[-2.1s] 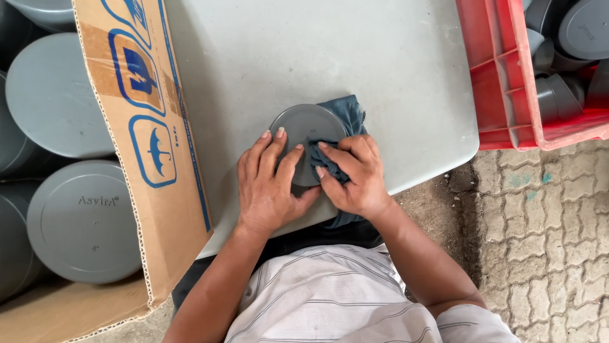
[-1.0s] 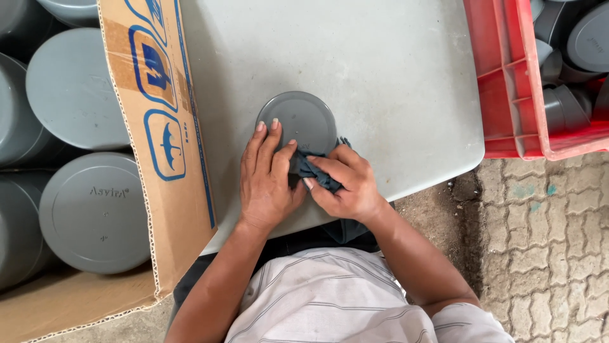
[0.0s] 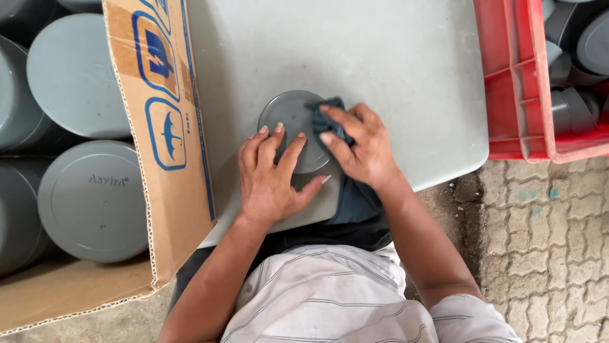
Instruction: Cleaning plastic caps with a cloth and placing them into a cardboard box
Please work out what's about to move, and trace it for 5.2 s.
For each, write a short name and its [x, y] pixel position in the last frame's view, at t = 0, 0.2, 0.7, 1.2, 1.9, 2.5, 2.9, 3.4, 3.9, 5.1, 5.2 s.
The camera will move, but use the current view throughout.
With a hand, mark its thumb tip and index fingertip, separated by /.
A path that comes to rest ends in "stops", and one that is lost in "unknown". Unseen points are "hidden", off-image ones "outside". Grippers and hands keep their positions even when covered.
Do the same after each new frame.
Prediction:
grey plastic cap: [298, 131] [300, 136] [303, 137] [306, 138] [310, 136] [314, 133] [312, 131] [306, 133] [313, 129] [299, 130] [303, 128]
dark blue cloth: [341, 138] [343, 135] [343, 134] [340, 130] [337, 126] [338, 133] [339, 127] [343, 123] [343, 113] [334, 117] [328, 126]
left hand: [326, 175]/[303, 138] [318, 174]/[305, 142] [323, 180]/[305, 143] [319, 184]/[306, 143] [317, 177]/[303, 131] [315, 172]/[300, 126] [326, 168]/[297, 126] [326, 171]/[296, 135] [320, 169]/[305, 136] [312, 168]/[302, 133] [313, 170]/[301, 133]
right hand: [325, 137]/[323, 109] [324, 130]/[325, 103] [321, 129]/[323, 105] [324, 126]/[322, 102] [320, 128]/[327, 99] [309, 154]/[308, 129] [318, 137]/[318, 115] [333, 118]/[336, 100] [333, 116]/[336, 97] [325, 129]/[329, 112] [315, 159]/[316, 140]

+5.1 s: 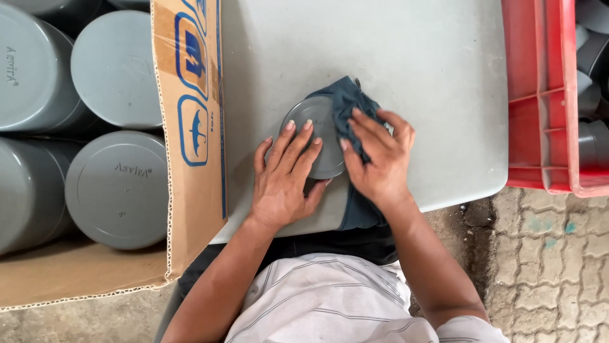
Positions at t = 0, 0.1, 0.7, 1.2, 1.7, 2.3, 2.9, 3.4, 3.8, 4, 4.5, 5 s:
grey plastic cap: [318, 138] [321, 137] [321, 136] [321, 136] [319, 135] [318, 135] [315, 141] [314, 141] [296, 158] [310, 171] [319, 169] [318, 171]
dark blue cloth: [354, 129] [347, 137] [355, 128] [357, 129] [357, 128] [353, 126] [355, 138] [351, 132] [329, 158] [341, 170] [349, 161] [343, 164]
left hand: [326, 177]/[320, 141] [327, 179]/[320, 142] [329, 181]/[322, 141] [333, 176]/[322, 141] [325, 174]/[321, 142] [334, 173]/[320, 141] [337, 180]/[317, 141] [326, 187]/[316, 142] [320, 193]/[298, 158] [321, 209]/[310, 166] [325, 216]/[313, 171] [323, 210]/[311, 175]
right hand: [344, 140]/[349, 123] [330, 168]/[333, 150] [330, 173]/[329, 142] [331, 167]/[337, 135] [347, 145]/[347, 120] [342, 154]/[345, 119] [335, 131]/[337, 110] [335, 142]/[334, 114] [319, 177]/[311, 153] [331, 189]/[328, 164] [339, 173]/[334, 153] [336, 187]/[329, 167]

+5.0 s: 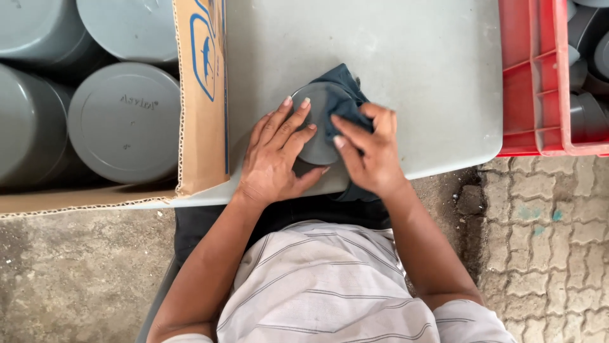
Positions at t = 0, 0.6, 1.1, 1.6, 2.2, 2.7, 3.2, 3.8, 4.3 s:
dark blue cloth: [348, 114] [362, 107] [351, 117] [345, 126] [344, 122] [345, 122] [345, 122] [346, 111] [341, 102]
left hand: [326, 165]/[316, 127] [323, 165]/[320, 129] [327, 162]/[314, 137] [324, 160]/[313, 135] stops
right hand: [341, 138]/[334, 117] [360, 112]/[354, 95] [341, 138]/[337, 120] [330, 154]/[327, 134] [329, 145]/[327, 128] [331, 148]/[328, 132] [330, 150]/[326, 133] [328, 134]/[326, 119] [324, 113]/[326, 106]

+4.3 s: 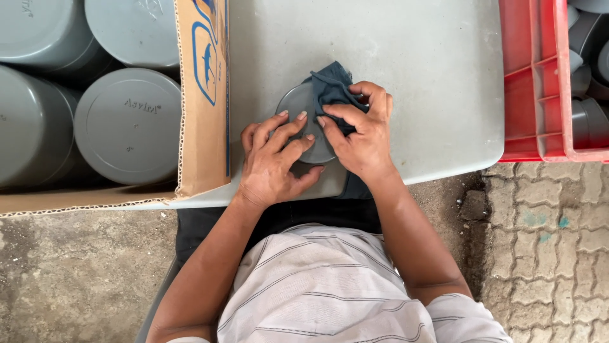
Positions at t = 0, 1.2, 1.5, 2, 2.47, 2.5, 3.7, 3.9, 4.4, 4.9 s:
dark blue cloth: [340, 107] [343, 116] [356, 124] [351, 135] [359, 145] [355, 141] [350, 129] [350, 133] [353, 133] [342, 138]
left hand: [319, 163]/[312, 141] [323, 160]/[314, 135] [324, 163]/[313, 132] [326, 158]/[310, 123] [325, 160]/[312, 122] [324, 161]/[313, 123] [323, 158]/[311, 127] [320, 158]/[309, 127] [322, 157]/[310, 126] [320, 160]/[308, 131]
right hand: [323, 117]/[325, 111] [334, 133]/[332, 121] [353, 111]/[350, 101] [342, 141]/[336, 127] [347, 130]/[348, 117] [342, 129]/[346, 114] [344, 111]/[343, 108] [321, 140]/[311, 119] [329, 119]/[340, 84] [322, 148]/[319, 120]

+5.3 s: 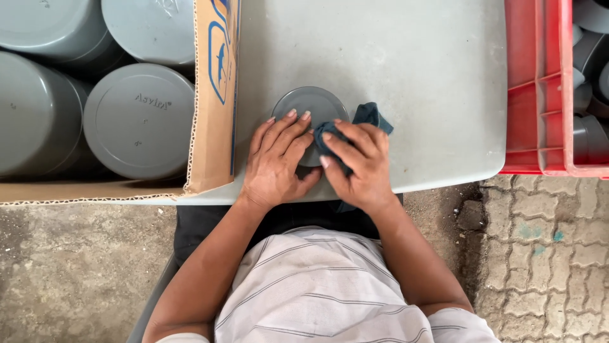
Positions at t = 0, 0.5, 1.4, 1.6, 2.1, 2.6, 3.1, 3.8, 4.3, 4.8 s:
grey plastic cap: [309, 126] [308, 126] [308, 126] [305, 127] [305, 127] [308, 130] [307, 128] [312, 138] stops
right hand: [324, 157]/[323, 137] [325, 145]/[324, 133] [347, 105]/[351, 93] [342, 142]/[347, 130] [325, 124]/[326, 108] [327, 122]/[329, 108] [325, 123]/[325, 111] [329, 151]/[327, 138] [333, 133]/[331, 119] [329, 146]/[327, 132]

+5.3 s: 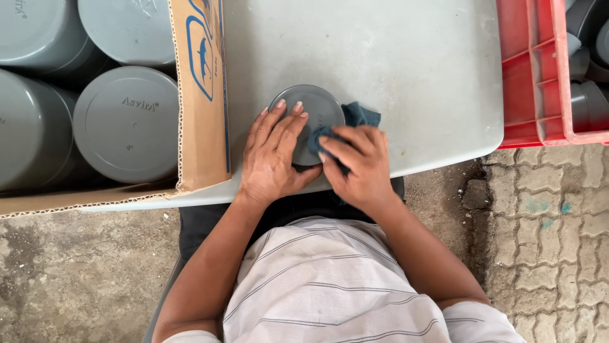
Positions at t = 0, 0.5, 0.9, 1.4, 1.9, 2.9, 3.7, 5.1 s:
grey plastic cap: [305, 125] [303, 125] [311, 135] [322, 134] [320, 140] [319, 143] [330, 138] [316, 144]
dark blue cloth: [341, 141] [352, 132] [351, 143] [357, 140] [355, 144] [350, 149] [364, 146] [346, 152]
left hand: [324, 162]/[307, 114] [326, 160]/[305, 116] [321, 167]/[299, 127] [335, 181]/[311, 119] [334, 174]/[318, 118] [328, 172]/[315, 122] [326, 168]/[310, 120] [328, 163]/[305, 109]
right hand: [322, 153]/[320, 141] [344, 115]/[348, 101] [357, 120]/[354, 91] [368, 115]/[358, 85] [371, 111]/[351, 87] [354, 128]/[345, 102] [375, 124]/[367, 98] [355, 143]/[347, 113]

